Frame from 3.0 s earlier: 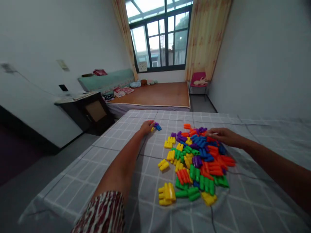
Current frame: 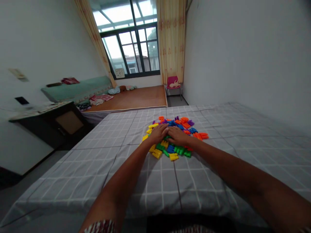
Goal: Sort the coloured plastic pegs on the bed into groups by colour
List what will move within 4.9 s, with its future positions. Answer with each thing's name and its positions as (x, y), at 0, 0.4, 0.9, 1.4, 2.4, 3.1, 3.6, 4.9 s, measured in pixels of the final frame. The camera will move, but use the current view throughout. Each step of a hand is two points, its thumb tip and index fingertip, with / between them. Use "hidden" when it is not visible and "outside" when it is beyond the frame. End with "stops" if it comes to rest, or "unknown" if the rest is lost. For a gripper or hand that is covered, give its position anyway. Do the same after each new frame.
pile of coloured plastic pegs: (173, 137) (171, 139) (170, 139) (167, 138) (165, 137) (161, 135) (161, 134) (158, 134)
left hand: (168, 131)/(170, 127) (158, 134)/(160, 129) (164, 133)/(164, 128) (164, 137)/(165, 130) (195, 160)/(200, 151) (173, 138)/(177, 134) (182, 143)/(186, 141) (183, 148)/(188, 148)
right hand: (168, 140)/(164, 134) (179, 135)/(176, 128) (178, 126)/(176, 125) (185, 142)/(179, 132) unknown

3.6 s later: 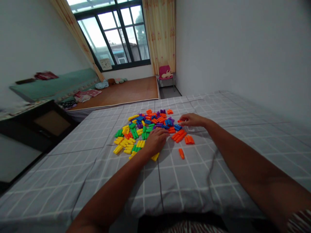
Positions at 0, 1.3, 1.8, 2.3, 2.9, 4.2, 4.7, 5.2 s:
orange peg block: hidden (182, 129) (194, 117) (194, 117) (194, 117) (187, 116) (189, 112) (189, 118)
left hand: (167, 139)/(172, 137) (169, 145)/(175, 144) (169, 144)/(173, 142) (173, 148)/(176, 142) (174, 148)/(176, 142) (174, 145)/(177, 142) (164, 143)/(172, 140) (164, 143)/(169, 143)
right hand: (179, 126)/(179, 123) (184, 130)/(180, 128) (194, 114)/(196, 111) (191, 104)/(192, 104) (177, 102)/(178, 102) (189, 119)/(186, 112) (191, 115)/(188, 109) (191, 121)/(188, 117)

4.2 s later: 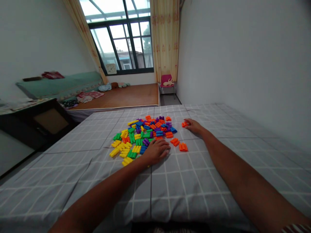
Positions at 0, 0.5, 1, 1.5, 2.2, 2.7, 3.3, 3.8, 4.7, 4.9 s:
orange peg block: (175, 142) (175, 142) (175, 142) (175, 142) (175, 142) (194, 124) (190, 125) (187, 126) stops
orange peg block: (183, 147) (183, 147) (183, 147) (183, 147) (183, 147) (183, 147) (183, 147) (189, 125) stops
left hand: (168, 152)/(172, 149) (160, 149)/(167, 147) (159, 149)/(164, 149) (157, 144)/(160, 144) (153, 139)/(156, 137) (154, 142)/(158, 141) (151, 138)/(153, 132) (164, 150)/(168, 150) (157, 144)/(159, 139) (155, 144)/(157, 140)
right hand: (186, 127)/(183, 120) (188, 124)/(185, 118) (187, 130)/(184, 125) (186, 131)/(184, 126) (172, 142)/(175, 140) (193, 126)/(192, 122) (181, 132)/(180, 129) (190, 134)/(186, 128) (187, 125)/(183, 120) (174, 134)/(170, 129)

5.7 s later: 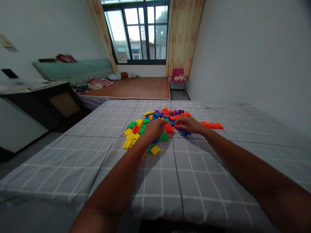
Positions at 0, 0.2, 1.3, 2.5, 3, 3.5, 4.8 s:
orange peg block: (169, 128) (167, 129) (215, 116) (232, 123) (225, 125) (222, 125) hidden
orange peg block: hidden hidden hidden (183, 125) (202, 131) (202, 131) (204, 132)
left hand: (167, 131)/(170, 130) (157, 128)/(159, 124) (176, 125)/(176, 120) (184, 130)/(185, 124) (203, 136)/(202, 126) (204, 135)/(202, 125) (172, 130)/(174, 126)
right hand: (179, 127)/(177, 126) (173, 133)/(169, 128) (210, 120)/(209, 116) (228, 125)/(227, 120) (224, 130)/(219, 122) (221, 128)/(217, 122) (192, 118)/(187, 116)

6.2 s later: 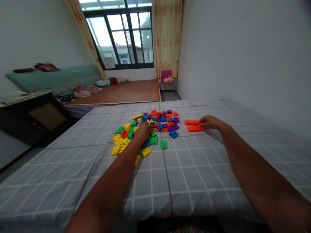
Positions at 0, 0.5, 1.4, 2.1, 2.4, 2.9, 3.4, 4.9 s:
purple peg block: hidden (169, 126) (187, 113) (187, 116) (184, 115) hidden hidden hidden
purple peg block: hidden hidden hidden hidden hidden (165, 120) (197, 133) (169, 110)
left hand: (151, 129)/(154, 127) (164, 136)/(168, 137) (156, 132)/(159, 133) (127, 122)/(130, 120) (143, 125)/(145, 123) (140, 122)/(143, 120) (148, 126)/(150, 125) (169, 146)/(172, 144)
right hand: (199, 125)/(200, 125) (172, 126)/(167, 124) (185, 112)/(187, 112) (186, 120)/(185, 114) (182, 117)/(184, 114) (164, 124)/(163, 119) (196, 138)/(194, 132) (170, 113)/(168, 109)

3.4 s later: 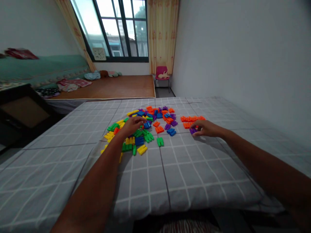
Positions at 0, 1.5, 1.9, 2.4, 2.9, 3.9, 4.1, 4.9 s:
purple peg block: (193, 130) (165, 106) (179, 100) (185, 110) (184, 109) (186, 110) stops
left hand: (144, 123)/(146, 122) (166, 143)/(169, 141) (166, 143)/(168, 141) (165, 143)/(168, 141) (166, 143)/(169, 141) (140, 124)/(143, 122) (138, 126)/(141, 125) (140, 128)/(143, 127)
right hand: (193, 135)/(190, 129) (165, 109)/(164, 106) (178, 104)/(176, 102) (186, 113)/(182, 109) (182, 113)/(180, 108) (168, 119)/(166, 120) (163, 126)/(165, 127) (166, 135)/(164, 133)

